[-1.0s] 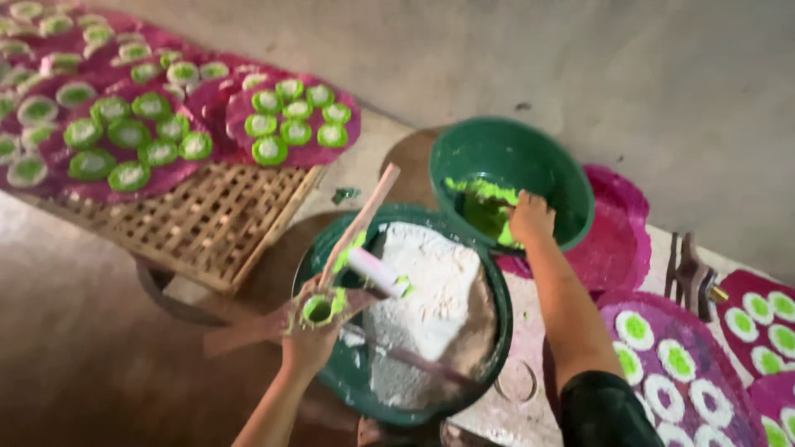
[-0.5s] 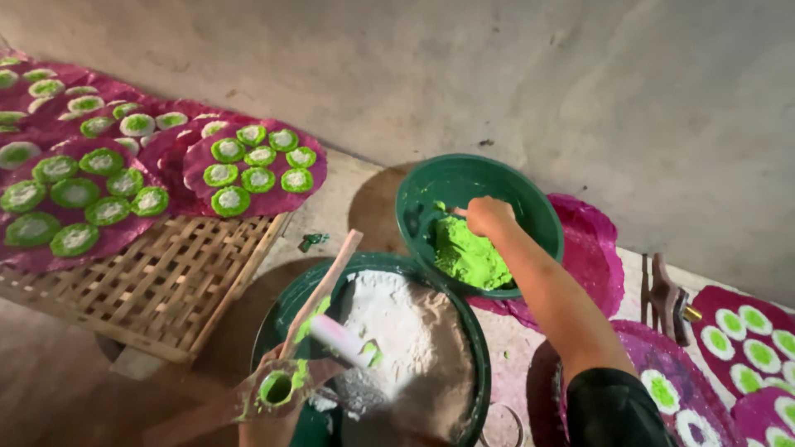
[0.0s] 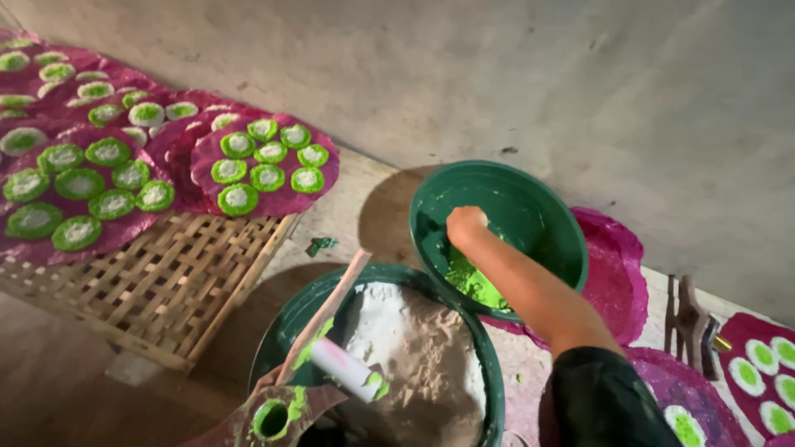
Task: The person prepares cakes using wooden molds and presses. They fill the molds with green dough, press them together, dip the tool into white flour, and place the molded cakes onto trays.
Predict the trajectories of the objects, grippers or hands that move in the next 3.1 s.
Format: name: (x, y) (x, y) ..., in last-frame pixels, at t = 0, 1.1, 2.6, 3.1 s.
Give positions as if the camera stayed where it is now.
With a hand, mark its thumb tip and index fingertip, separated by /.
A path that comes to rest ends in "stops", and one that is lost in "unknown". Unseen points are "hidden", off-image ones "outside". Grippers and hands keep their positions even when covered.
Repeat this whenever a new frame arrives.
wooden dough press mold: (276, 415) (386, 368) (354, 365) (324, 326)
wooden spatula: hidden (495, 384) (402, 395) (387, 385)
small lump of green dough: hidden (428, 377) (375, 368) (345, 326)
left hand: (313, 403)/(298, 374) (412, 385)/(410, 336) (382, 379)/(377, 342) (351, 329)/(326, 278)
right hand: (460, 224)/(461, 223) (528, 390)/(511, 378) (426, 403)/(418, 387) (408, 423)/(398, 381)

